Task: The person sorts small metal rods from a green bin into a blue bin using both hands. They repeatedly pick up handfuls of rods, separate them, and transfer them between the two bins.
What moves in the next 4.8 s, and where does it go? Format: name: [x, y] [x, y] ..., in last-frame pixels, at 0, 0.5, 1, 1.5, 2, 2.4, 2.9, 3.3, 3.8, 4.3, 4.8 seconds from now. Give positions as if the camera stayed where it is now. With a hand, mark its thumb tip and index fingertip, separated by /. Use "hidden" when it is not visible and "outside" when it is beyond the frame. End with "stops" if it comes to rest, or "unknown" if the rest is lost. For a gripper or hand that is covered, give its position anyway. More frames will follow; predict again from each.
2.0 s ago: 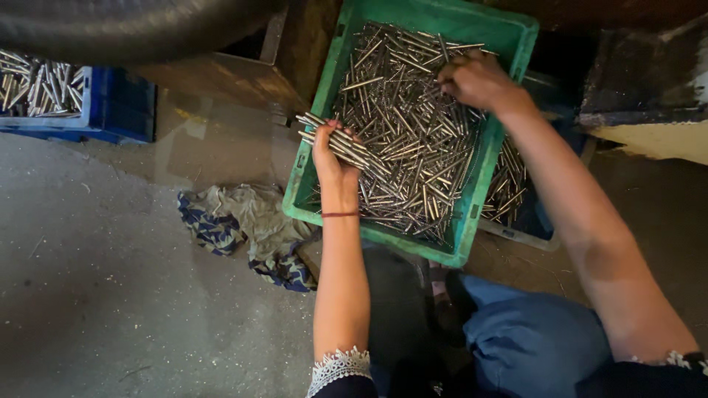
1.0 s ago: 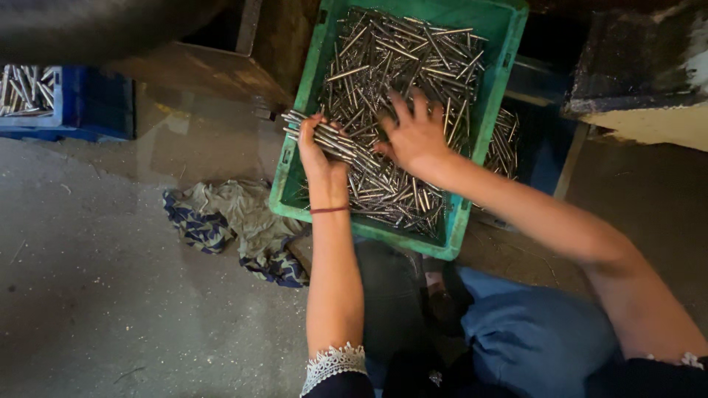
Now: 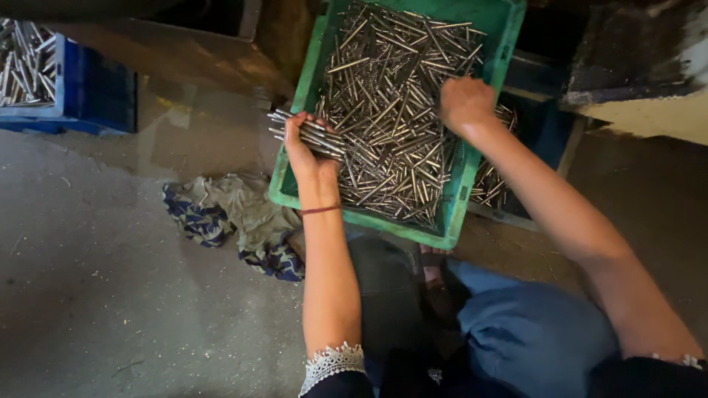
large bundle of metal rods: [312, 135] [320, 133] [323, 132] [336, 116] [326, 120] [321, 123] [310, 134] [323, 132] [323, 128] [335, 115] [333, 119]
left hand: [301, 114]/[301, 117] [308, 111]/[309, 114] [311, 110]/[313, 112] [310, 98]/[327, 90] [316, 104]/[322, 103] [311, 107]/[317, 106] [300, 115]/[306, 115] [312, 109]/[317, 110] [315, 110]/[320, 109] [311, 103]/[331, 90] [326, 104]/[328, 96]
right hand: [453, 106]/[457, 107] [433, 94]/[441, 83] [453, 138]/[464, 125] [348, 92]/[349, 89] [456, 95]/[458, 98] [425, 72]/[426, 58] [402, 69]/[411, 61] [399, 83]/[407, 68] [402, 43]/[404, 44] [330, 100]/[355, 91] [376, 78]/[370, 73]

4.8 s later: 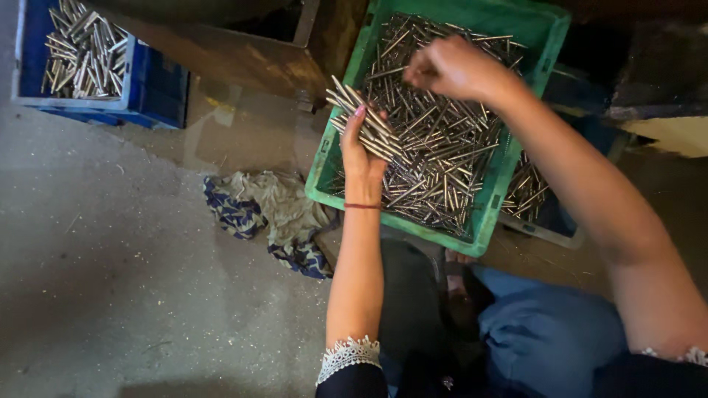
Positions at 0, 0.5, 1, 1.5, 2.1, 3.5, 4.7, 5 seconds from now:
large bundle of metal rods: [366, 124] [351, 128] [345, 130] [416, 128] [534, 184] hidden hidden hidden
small bundle of metal rods: hidden hidden hidden hidden hidden hidden [497, 42] [435, 84]
left hand: [360, 109]/[363, 102] [341, 113]/[340, 105] [333, 114]/[338, 113] [425, 120]/[429, 114] [566, 170]/[507, 165] [361, 119]/[371, 118] [373, 114]/[383, 111] [416, 106]/[421, 88]
right hand: [412, 87]/[405, 81] [432, 148]/[422, 122] [443, 124]/[446, 116] [533, 82]/[514, 92] [570, 156]/[538, 154] [494, 108]/[498, 107] [497, 58]/[516, 58] [453, 101]/[449, 114]

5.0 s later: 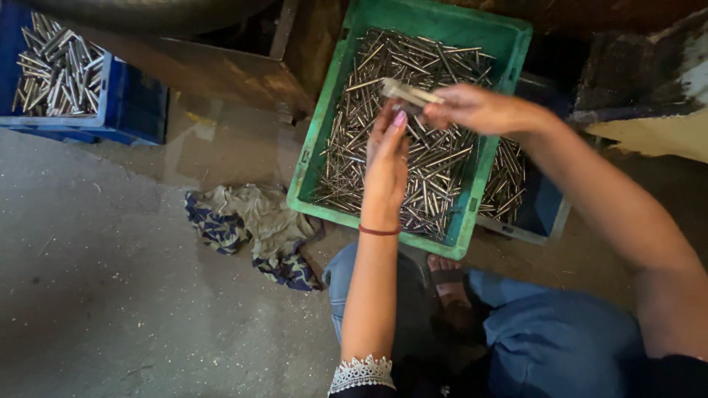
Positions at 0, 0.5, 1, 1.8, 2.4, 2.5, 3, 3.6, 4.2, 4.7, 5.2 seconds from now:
small bundle of metal rods: [413, 94] [343, 147] [362, 141] [333, 150] [340, 162] [332, 161] [341, 167] [344, 165] [390, 161] [384, 161] [405, 161]
left hand: [395, 116]/[399, 99] [322, 123]/[336, 138] [345, 122]/[358, 116] [315, 136]/[321, 123] [319, 136]/[332, 147] [310, 143]/[324, 151] [321, 143]/[330, 151] [325, 142]/[335, 150] [360, 138]/[378, 144] [357, 147]/[375, 149] [373, 125]/[396, 125]
right hand: [430, 110]/[427, 122] [419, 155]/[419, 162] [397, 139]/[382, 117] [429, 144]/[426, 132] [420, 156]/[423, 149] [419, 187]/[416, 183] [433, 134]/[426, 122] [418, 178]/[417, 163] [429, 105]/[412, 107] [407, 132]/[396, 130] [400, 146]/[391, 137]

